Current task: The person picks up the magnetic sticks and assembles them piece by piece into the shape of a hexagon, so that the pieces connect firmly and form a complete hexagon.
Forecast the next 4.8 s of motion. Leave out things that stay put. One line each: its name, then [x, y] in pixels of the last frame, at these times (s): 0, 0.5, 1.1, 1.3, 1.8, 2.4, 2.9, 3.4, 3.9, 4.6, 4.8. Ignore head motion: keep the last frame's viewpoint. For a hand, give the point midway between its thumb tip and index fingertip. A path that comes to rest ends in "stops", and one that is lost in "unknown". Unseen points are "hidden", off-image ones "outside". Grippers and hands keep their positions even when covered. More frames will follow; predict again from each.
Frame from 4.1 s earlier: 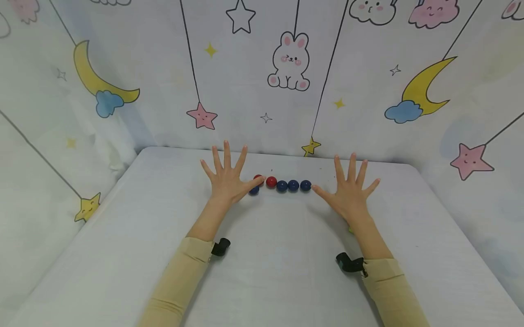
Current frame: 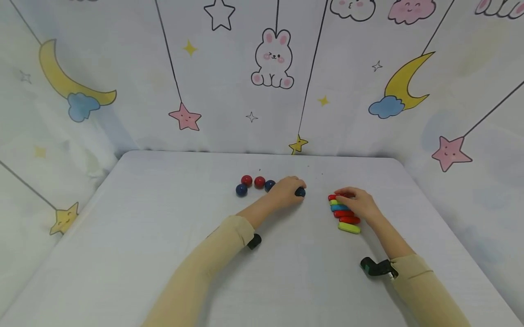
dark blue magnetic ball: [300, 193] [296, 203] [280, 218] [271, 225] [252, 236] [246, 239] stops
red magnetic stick: [335, 197] [335, 197] [335, 197] [335, 197] [333, 196] [318, 195] [304, 201] [290, 211] [276, 225] [261, 233] [261, 232]
left hand: [306, 193] [302, 204] [284, 220] [276, 227] [256, 238] [249, 242] stops
right hand: [339, 195] [340, 195] [340, 195] [339, 196] [337, 195] [320, 197] [307, 202] [292, 214] [277, 228] [262, 235] [266, 231]

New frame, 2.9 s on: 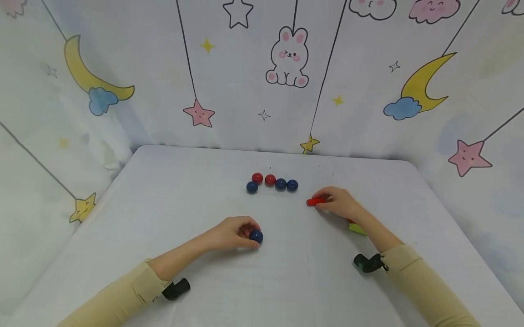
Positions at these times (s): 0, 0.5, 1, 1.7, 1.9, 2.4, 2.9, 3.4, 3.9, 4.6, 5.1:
dark blue magnetic ball: [292, 185] [292, 185] [292, 185] [292, 185] [292, 185] [292, 185] [292, 185] [291, 189] [287, 216] [285, 222] [285, 223]
red magnetic stick: [315, 201] [301, 211] [286, 224] [272, 231] [271, 230] [271, 230] [271, 231] [271, 231] [271, 230] [272, 230] [270, 235]
left hand: [260, 240] [260, 240] [260, 240] [260, 240] [259, 240] [259, 241] [259, 241] [259, 241] [259, 240] [267, 232] [283, 225]
right hand: [317, 202] [302, 213] [287, 226] [273, 233] [276, 230] [292, 208] [299, 186] [293, 190] [287, 217] [285, 223] [291, 222]

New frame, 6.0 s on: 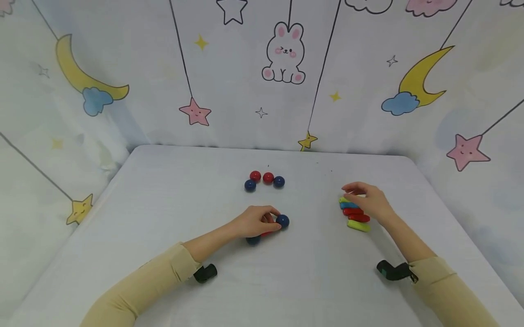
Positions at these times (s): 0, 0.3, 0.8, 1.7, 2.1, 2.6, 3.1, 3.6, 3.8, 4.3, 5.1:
dark blue magnetic ball: [253, 239] [252, 240] [252, 240] [248, 241] [243, 243] [234, 244] [232, 245] [231, 245] [230, 245] [228, 245] [224, 246]
dark blue magnetic ball: [282, 222] [282, 222] [282, 221] [278, 223] [274, 225] [265, 223] [262, 223] [261, 222] [261, 223] [259, 223] [256, 231]
dark blue magnetic ball: [279, 182] [279, 182] [279, 182] [279, 182] [279, 182] [279, 182] [279, 182] [280, 185] [284, 192] [290, 211] [285, 216]
red magnetic stick: [266, 233] [265, 233] [265, 234] [262, 235] [257, 237] [250, 238] [243, 240] [242, 240] stops
yellow-green magnetic stick: [346, 200] [346, 199] [344, 196] [295, 218] [289, 220] [281, 220] [278, 222] stops
left hand: [282, 223] [281, 224] [281, 223] [278, 225] [274, 225] [275, 226] [273, 227] [272, 227] [273, 227] [270, 226] [277, 218]
right hand: [347, 193] [350, 195] [344, 196] [292, 219] [287, 221] [280, 221] [285, 181] [281, 185] [286, 192] [292, 211] [287, 217]

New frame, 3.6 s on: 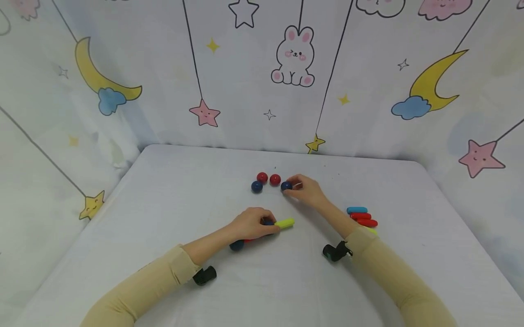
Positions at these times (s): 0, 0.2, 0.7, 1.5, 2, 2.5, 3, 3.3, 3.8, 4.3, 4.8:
dark blue magnetic ball: [237, 245] [236, 245] [234, 245] [230, 246] [230, 247] [225, 247] [223, 248] [222, 248] [218, 249] [214, 250] hidden
dark blue magnetic ball: [268, 223] [267, 224] [265, 224] [262, 231] [262, 232] [257, 233] [255, 233] [254, 233] [250, 235] [246, 235] hidden
dark blue magnetic ball: [287, 187] [290, 194] [297, 213] [292, 218] [292, 219] [287, 220] [285, 220] [285, 220] [281, 221] [278, 220] [270, 219]
red magnetic stick: [248, 241] [248, 241] [247, 240] [245, 238] [246, 239] [240, 240] [238, 240] [237, 240] [233, 241] [230, 241] hidden
yellow-green magnetic stick: [284, 223] [284, 224] [281, 222] [282, 221] [282, 220] [277, 220] [275, 221] [275, 221] [271, 221] [267, 222] hidden
light blue magnetic stick: [357, 210] [357, 210] [357, 210] [357, 210] [357, 210] [357, 210] [350, 207] [336, 206] [302, 217] [293, 219] [286, 220]
left hand: [278, 229] [279, 229] [276, 228] [284, 220] [291, 221] [286, 222] [284, 223] [283, 223] [280, 223] [277, 222] [283, 223]
right hand: [288, 187] [292, 194] [299, 213] [294, 219] [303, 216] [352, 204] [351, 207] [336, 207] [300, 219] [292, 221] [288, 221]

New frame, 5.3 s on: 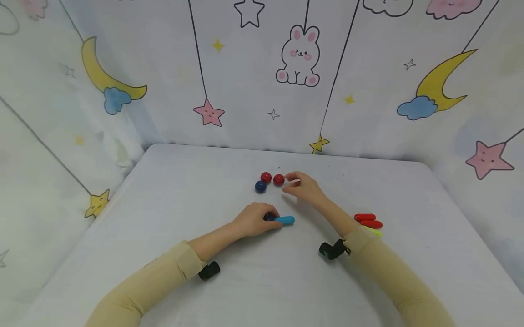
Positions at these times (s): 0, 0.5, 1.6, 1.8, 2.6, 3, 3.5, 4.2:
dark blue magnetic ball: [269, 218] [269, 218] [269, 218] [269, 218] [247, 224] [235, 227] hidden hidden
red magnetic ball: [278, 180] [279, 180] [304, 216] [302, 218] [301, 219] [302, 220] [300, 220] [294, 219]
red magnetic stick: [365, 217] [365, 217] [365, 217] [365, 217] [365, 217] [365, 217] [366, 215] [319, 214]
left hand: [282, 223] [281, 223] [282, 222] [282, 223] [298, 222] [302, 222] [299, 222] [293, 221]
right hand: [286, 183] [279, 179] [305, 216] [304, 220] [302, 221] [326, 216] [359, 218] [317, 217]

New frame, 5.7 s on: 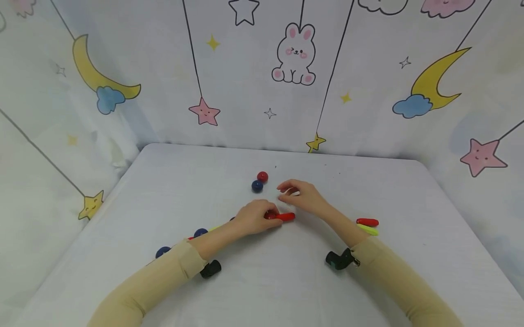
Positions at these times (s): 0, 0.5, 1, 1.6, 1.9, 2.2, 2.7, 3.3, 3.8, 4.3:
dark blue magnetic ball: [163, 253] [156, 253] [157, 253] [167, 248] [170, 245] [175, 244] [182, 242] [207, 251] [231, 258] [239, 256]
dark blue magnetic ball: [201, 234] [194, 235] [195, 234] [203, 229] [207, 225] [210, 224] [216, 223] [223, 218] [230, 222] hidden
dark blue magnetic ball: [232, 220] [226, 220] [227, 220] hidden hidden hidden [247, 210] [248, 199] stops
red magnetic ball: [270, 216] [264, 216] [265, 216] [272, 211] [274, 206] [273, 209] [278, 205] [279, 201] stops
dark blue magnetic ball: [257, 186] [257, 186] [273, 194] [301, 209] [303, 205] [304, 205] stops
red magnetic stick: [185, 241] [176, 243] [176, 242] hidden hidden hidden [199, 233] [216, 233] [231, 238] [236, 241]
yellow-green magnetic stick: [215, 228] [209, 229] [209, 229] hidden hidden hidden [232, 217] [236, 208] stops
light blue magnetic stick: hidden hidden hidden hidden hidden [260, 211] [263, 209] [263, 200] stops
red magnetic stick: [285, 217] [279, 217] [280, 217] [286, 212] [288, 208] [288, 208] [294, 203] stops
left hand: [281, 221] [276, 221] [276, 221] [282, 215] [284, 212] [266, 215] [206, 230] [218, 233] [234, 237] [239, 257]
right hand: [280, 194] [258, 187] [275, 196] [304, 211] [301, 208] [300, 208] [305, 205] [303, 206] stops

